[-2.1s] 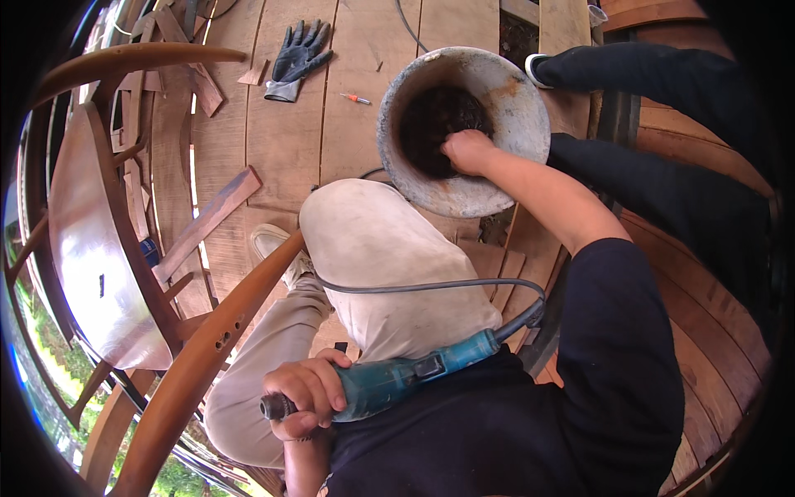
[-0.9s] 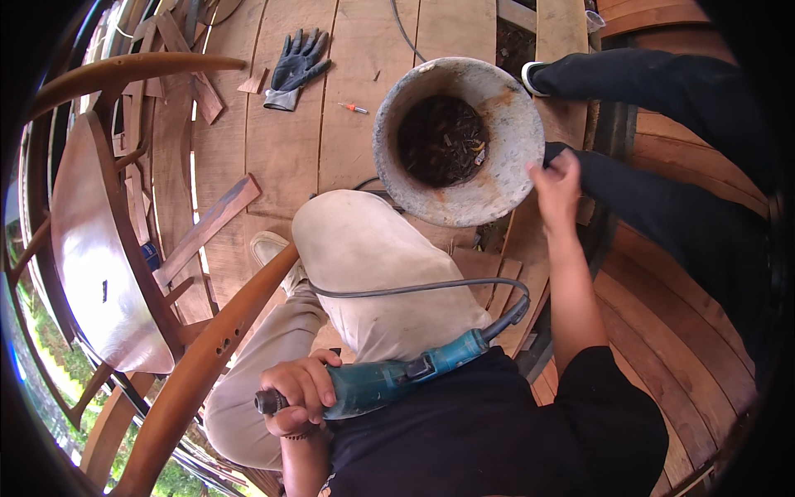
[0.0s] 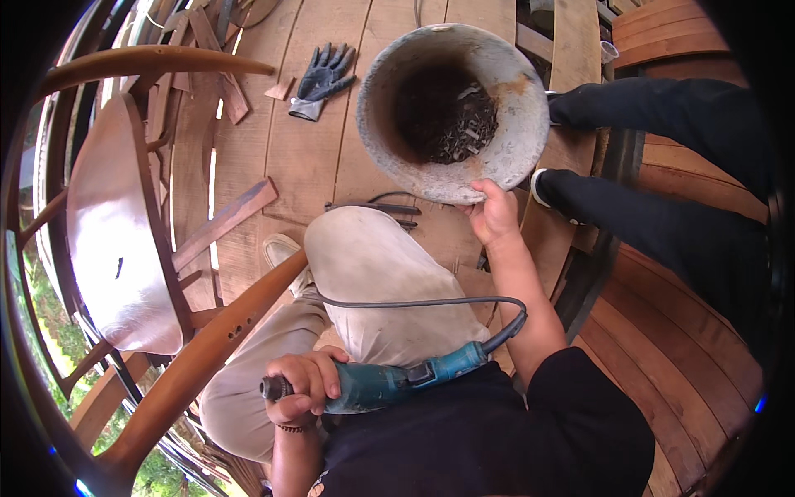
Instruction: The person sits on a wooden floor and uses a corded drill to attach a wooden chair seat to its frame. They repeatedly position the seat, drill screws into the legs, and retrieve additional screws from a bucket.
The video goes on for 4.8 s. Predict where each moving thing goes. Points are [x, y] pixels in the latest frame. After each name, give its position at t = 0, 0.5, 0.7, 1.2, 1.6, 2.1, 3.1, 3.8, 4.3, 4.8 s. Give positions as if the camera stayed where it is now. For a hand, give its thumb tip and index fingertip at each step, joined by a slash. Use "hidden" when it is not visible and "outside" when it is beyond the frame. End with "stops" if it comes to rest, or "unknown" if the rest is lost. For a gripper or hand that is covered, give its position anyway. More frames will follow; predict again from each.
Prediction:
gray bucket of screws: [452, 114] [445, 144] stops
right hand: [473, 180]/[470, 170] [463, 202]/[454, 200] [486, 220]/[485, 226] [490, 125]/[488, 120] [454, 151]/[445, 153] [467, 133]/[463, 134] [449, 180]/[442, 173] [433, 178]/[422, 179] [459, 136]/[450, 138] [444, 164]/[441, 158]

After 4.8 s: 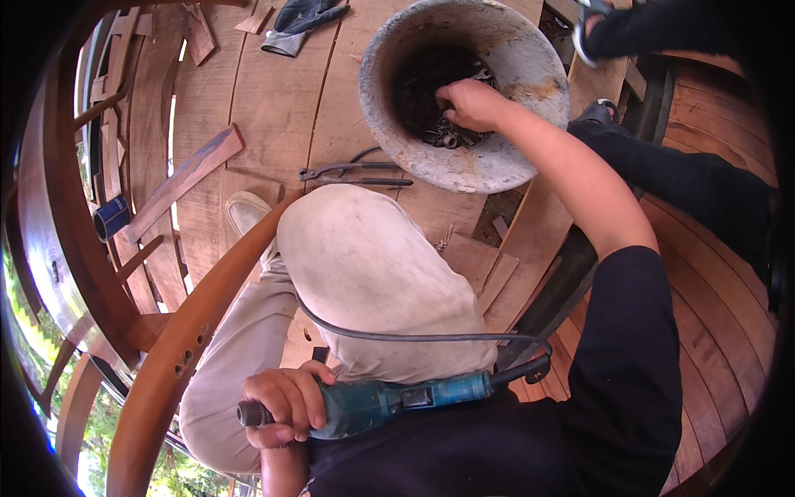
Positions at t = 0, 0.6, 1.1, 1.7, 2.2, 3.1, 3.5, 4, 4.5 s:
teal corded drill: [365, 404] [365, 403] [361, 404] [374, 425] [391, 450] [398, 460] [415, 454] [398, 435] [382, 411]
thin metal bit: hidden hidden [446, 89] [429, 100] [229, 320] [574, 106] [493, 139] [507, 88] hidden
left hand: [289, 436]/[277, 427] [286, 435]/[276, 426] [288, 436]/[278, 427] [326, 448]/[304, 440] [390, 443]/[378, 433] [397, 470]/[380, 470] [416, 473]/[393, 477] [374, 460]/[345, 458] [341, 444]/[312, 435]
right hand: [449, 117]/[445, 109] [441, 113]/[436, 104] [440, 100]/[439, 94] [438, 106]/[435, 98] [252, 319]/[238, 312] [583, 83]/[569, 67] [510, 124]/[498, 120] [510, 83]/[505, 76] [495, 82]/[487, 82]

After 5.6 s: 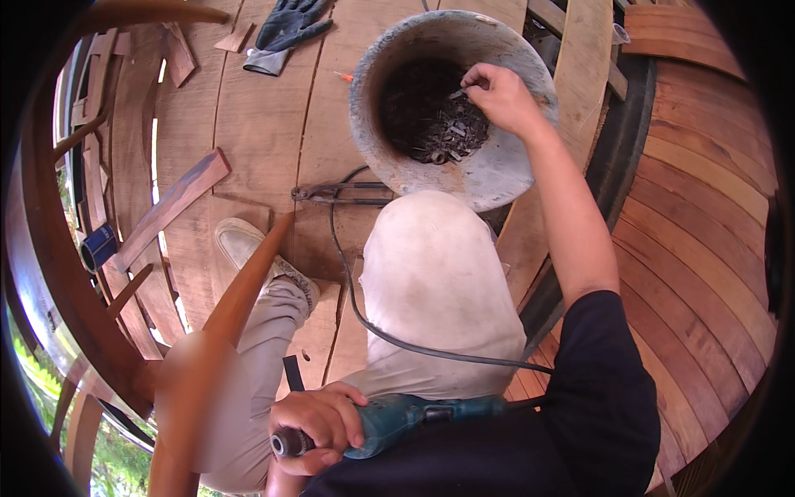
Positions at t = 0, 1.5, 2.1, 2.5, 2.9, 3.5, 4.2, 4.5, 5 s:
right hand: [473, 90]/[468, 83] [481, 104]/[478, 99] [459, 137]/[452, 121] [456, 128]/[452, 112] [456, 94]/[457, 87] [467, 136]/[460, 128] [453, 107]/[443, 86] [440, 157]/[411, 128] [430, 156]/[416, 125]

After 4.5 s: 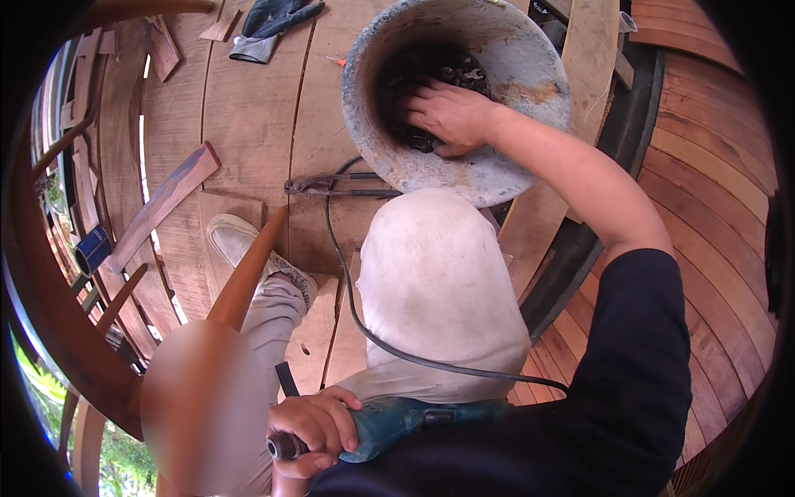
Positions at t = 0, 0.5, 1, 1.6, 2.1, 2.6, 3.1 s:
teal corded drill: [385, 422] [385, 423] [384, 423] [382, 424] [377, 421] [368, 419] [369, 420]
right hand: [440, 146]/[409, 116] [430, 144]/[414, 113] [438, 141]/[421, 113] [460, 92]/[458, 90] [489, 70]/[484, 60] [453, 137]/[448, 126] [430, 103]/[428, 100]

